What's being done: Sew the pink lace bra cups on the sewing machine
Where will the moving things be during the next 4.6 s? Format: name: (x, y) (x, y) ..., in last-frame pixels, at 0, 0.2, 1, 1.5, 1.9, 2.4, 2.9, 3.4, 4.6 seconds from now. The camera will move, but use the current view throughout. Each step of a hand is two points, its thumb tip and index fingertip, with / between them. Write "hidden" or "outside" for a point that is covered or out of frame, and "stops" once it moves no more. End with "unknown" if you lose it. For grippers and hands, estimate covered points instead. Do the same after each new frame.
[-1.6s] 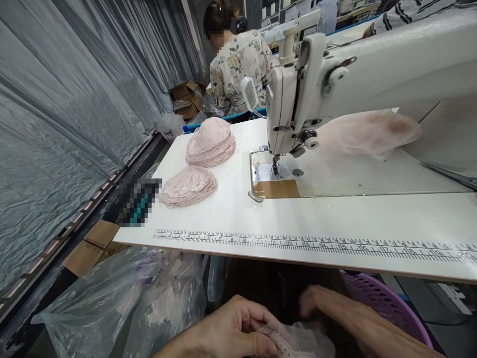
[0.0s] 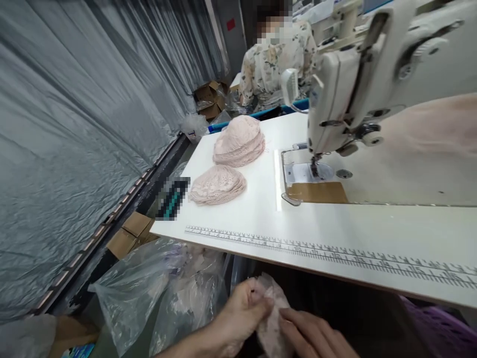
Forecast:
pink lace bra cup with mesh lining: (273, 316) (283, 295) (313, 341) (315, 343) (328, 343) (338, 352) outside outside outside
left hand: (282, 298)/(265, 301) (274, 286)/(265, 282) (308, 343)/(307, 344) (277, 322)/(298, 338) (288, 329)/(301, 341) (313, 342)/(316, 348) outside outside outside

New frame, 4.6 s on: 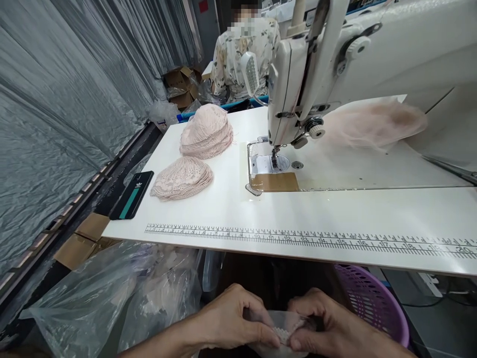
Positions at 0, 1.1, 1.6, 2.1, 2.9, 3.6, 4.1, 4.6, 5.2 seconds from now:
pink lace bra cup with mesh lining: (283, 334) (277, 328) (279, 328) (273, 331) (276, 333) (271, 335) (269, 334) stops
left hand: (282, 346)/(276, 340) (262, 331)/(265, 339) (262, 344)/(258, 333) (246, 327)/(262, 334) outside/(271, 339) outside/(266, 338) (256, 340)/(259, 337) (249, 340)/(254, 340) outside/(256, 346)
right hand: (289, 350)/(301, 353) (288, 326)/(303, 342) unknown

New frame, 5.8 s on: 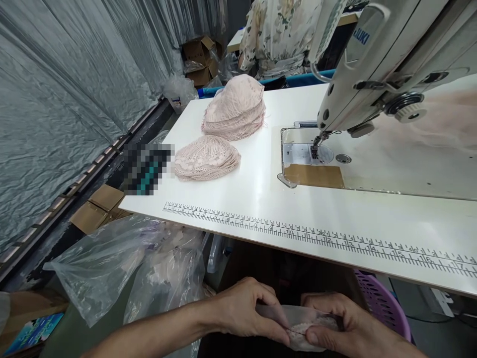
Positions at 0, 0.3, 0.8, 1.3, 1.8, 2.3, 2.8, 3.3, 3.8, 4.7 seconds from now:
pink lace bra cup with mesh lining: (302, 329) (300, 329) (297, 323) (300, 320) (291, 320) (296, 331) (299, 328) (281, 304) (232, 174) (228, 101)
left hand: (296, 353)/(292, 335) (289, 351)/(290, 333) (293, 355)/(288, 327) (295, 340)/(286, 328) (293, 349)/(279, 328) (291, 348)/(274, 333) (303, 352)/(283, 334) (280, 326)/(267, 324) (181, 190)/(204, 194) (210, 142)/(218, 137)
right hand: (300, 333)/(319, 342) (301, 336)/(318, 340) (296, 328)/(318, 331) (304, 335)/(320, 332) (301, 334)/(310, 335) (313, 341)/(323, 333) (310, 332)/(324, 342) unknown

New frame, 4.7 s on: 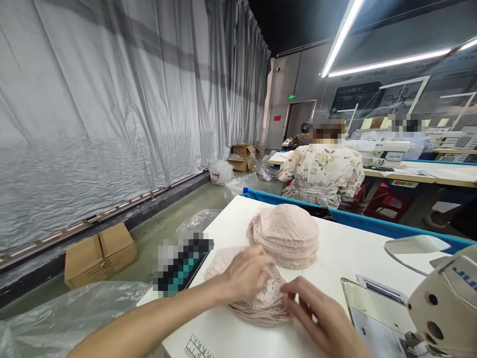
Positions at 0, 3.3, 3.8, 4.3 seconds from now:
pink lace cup piece: (257, 285) hidden (295, 320) (295, 320)
right hand: (290, 287)/(288, 289) outside unknown

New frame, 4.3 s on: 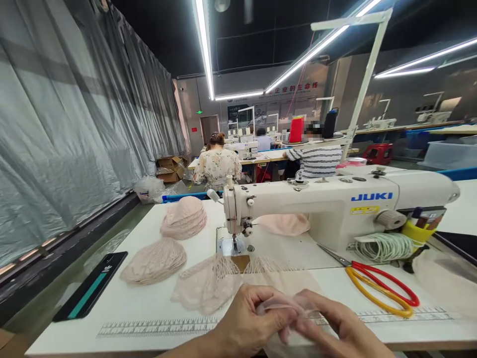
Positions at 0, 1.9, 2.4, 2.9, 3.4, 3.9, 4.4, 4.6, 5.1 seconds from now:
sheer pink mesh piece: (287, 318) (273, 274) (286, 263) (295, 254) (295, 254) (295, 254) hidden hidden hidden
sheer pink mesh piece: (285, 224) (285, 224) (285, 224) (285, 224) (278, 224) (285, 222) (298, 226) (317, 219) (280, 327)
left hand: (297, 310)/(299, 321) (261, 271)/(258, 258) unknown

